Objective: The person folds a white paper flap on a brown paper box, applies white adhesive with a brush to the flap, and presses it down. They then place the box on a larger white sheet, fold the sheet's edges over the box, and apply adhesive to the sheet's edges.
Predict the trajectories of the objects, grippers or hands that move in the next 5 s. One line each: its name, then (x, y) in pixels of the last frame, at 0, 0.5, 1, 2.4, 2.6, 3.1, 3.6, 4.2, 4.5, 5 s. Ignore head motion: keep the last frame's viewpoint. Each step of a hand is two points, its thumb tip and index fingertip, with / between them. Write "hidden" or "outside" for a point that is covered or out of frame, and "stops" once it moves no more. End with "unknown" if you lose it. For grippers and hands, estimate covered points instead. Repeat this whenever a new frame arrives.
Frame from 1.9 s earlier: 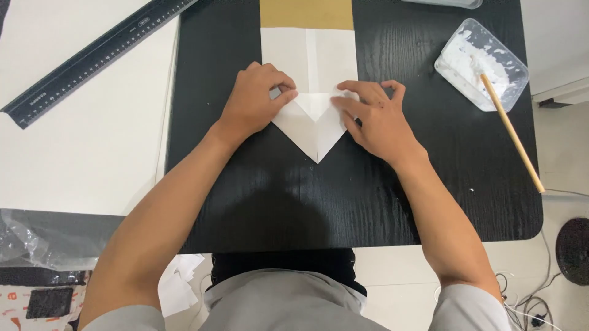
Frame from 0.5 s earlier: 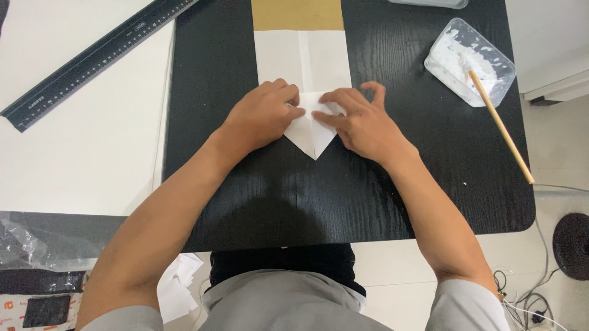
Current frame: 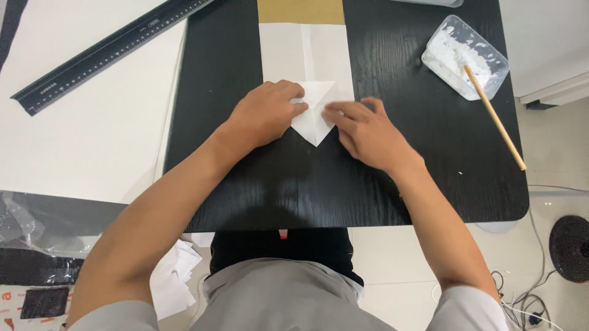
white paper bag with brown band: (307, 57) (309, 59) (309, 60) (311, 89) (311, 89) (312, 89) (302, 116) (305, 130) (304, 131) (301, 108)
left hand: (289, 110)/(301, 109) (295, 148)/(304, 143) (289, 146)/(301, 138) (303, 186)/(295, 141) (307, 191)/(294, 145) (307, 211)/(312, 179) (297, 212)/(294, 186) (290, 203)/(288, 201) (290, 201)/(288, 202) (300, 194)/(295, 177)
right hand: (342, 129)/(325, 117) (342, 153)/(319, 145) (344, 154)/(321, 145) (333, 181)/(326, 159) (334, 181)/(327, 159) (334, 182)/(326, 164) (332, 199)/(327, 181) (330, 200)/(331, 199) (329, 196)/(331, 198) (320, 198)/(325, 171)

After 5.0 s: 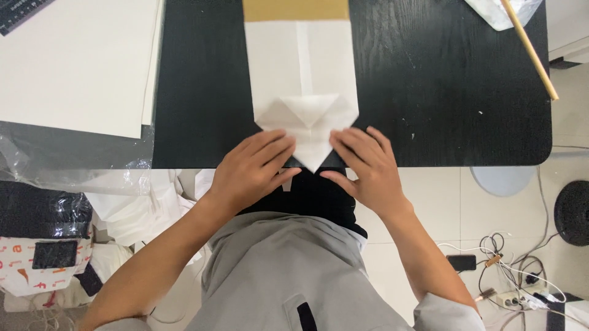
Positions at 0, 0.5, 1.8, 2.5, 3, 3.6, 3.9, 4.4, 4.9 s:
white paper bag with brown band: (303, 68) (296, 53) (303, 91) (295, 61) (294, 58) (312, 12) outside outside outside
wooden-handled glue brush: (523, 35) (523, 35) (523, 35) (523, 35) (523, 35) (523, 35) outside outside outside
left hand: (301, 167)/(295, 149) (312, 180)/(317, 142) (292, 168)/(290, 171) (289, 128)/(307, 115) (293, 128)/(310, 112) (306, 92)/(324, 56) (308, 77)/(302, 78) (304, 72)/(307, 71) (304, 77)/(312, 72)
right hand: (322, 171)/(329, 142) (319, 170)/(332, 125) (331, 167)/(333, 165) (332, 137)/(330, 130) (327, 152)/(333, 129) (474, 95)/(520, 90) outside outside outside

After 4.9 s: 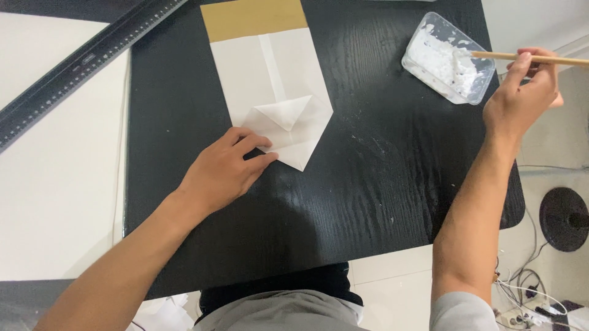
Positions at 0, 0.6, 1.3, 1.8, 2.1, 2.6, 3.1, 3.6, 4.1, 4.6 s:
wooden-handled glue brush: (534, 58) (536, 69) (412, 213) (386, 219) (389, 216) (371, 230) (360, 242) (292, 284) (262, 287) (270, 286)
left hand: (265, 163)/(272, 158) (262, 163)/(269, 156) (254, 159)/(275, 150) (256, 160)/(272, 152) (256, 160)/(273, 152) (255, 161)/(272, 154) (255, 162)/(272, 153) (254, 159)/(268, 146) stops
right hand: (530, 57)/(517, 54) (566, 71)/(547, 67) (434, 139)/(426, 140) (409, 145)/(401, 147) (412, 141)/(405, 141) (403, 149)/(396, 148) (402, 149)/(393, 148) (373, 164)/(368, 159) (359, 165)/(353, 158) (357, 167)/(352, 160)

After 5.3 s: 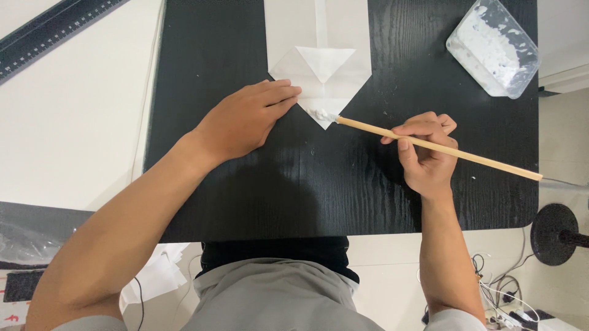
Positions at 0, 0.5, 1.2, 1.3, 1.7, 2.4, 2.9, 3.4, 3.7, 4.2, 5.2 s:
wooden-handled glue brush: (427, 144) (435, 148) (417, 141) (416, 142) (424, 145) (439, 149) (452, 148) (446, 136) (444, 134) (435, 131) (443, 130)
right hand: (399, 135)/(394, 130) (406, 138)/(398, 134) (393, 132)/(388, 125) (390, 131)/(386, 125) (396, 134)/(390, 129) (405, 139)/(399, 137) (422, 133)/(414, 132) (426, 124)/(420, 127) (422, 122)/(416, 126) (414, 121)/(408, 123) (430, 118)/(419, 121)

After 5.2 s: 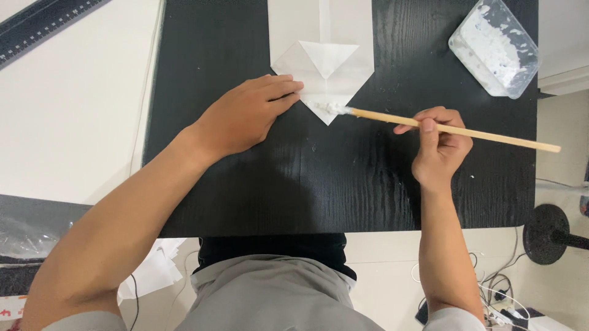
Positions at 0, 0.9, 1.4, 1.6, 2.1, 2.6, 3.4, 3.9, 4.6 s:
wooden-handled glue brush: (444, 129) (428, 129) (439, 127) (435, 128) (426, 121) (474, 142) (457, 156) stops
right hand: (431, 117)/(420, 119) (410, 119)/(405, 121) (429, 115)/(418, 118) (420, 118)/(412, 121) (418, 111)/(407, 115) (466, 129)/(456, 132) (444, 142)/(438, 145) (445, 143)/(435, 145) (443, 142)/(433, 143)

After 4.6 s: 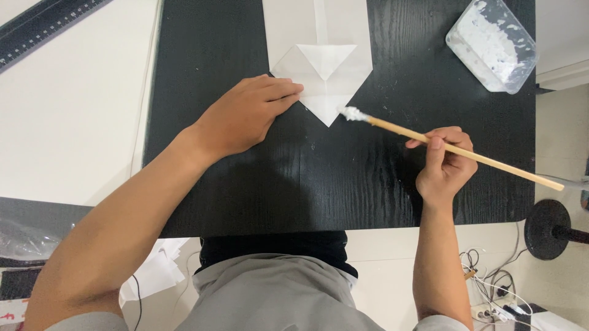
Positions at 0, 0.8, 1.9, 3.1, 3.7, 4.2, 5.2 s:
wooden-handled glue brush: (453, 149) (451, 147) (572, 58) (573, 54) (466, 149) (459, 150) (457, 145)
right hand: (439, 137)/(430, 138) (438, 135)/(430, 137) outside/(582, 67) (588, 57)/(575, 54) (448, 133)/(444, 133) (441, 135)/(432, 136) (441, 132)/(432, 136)

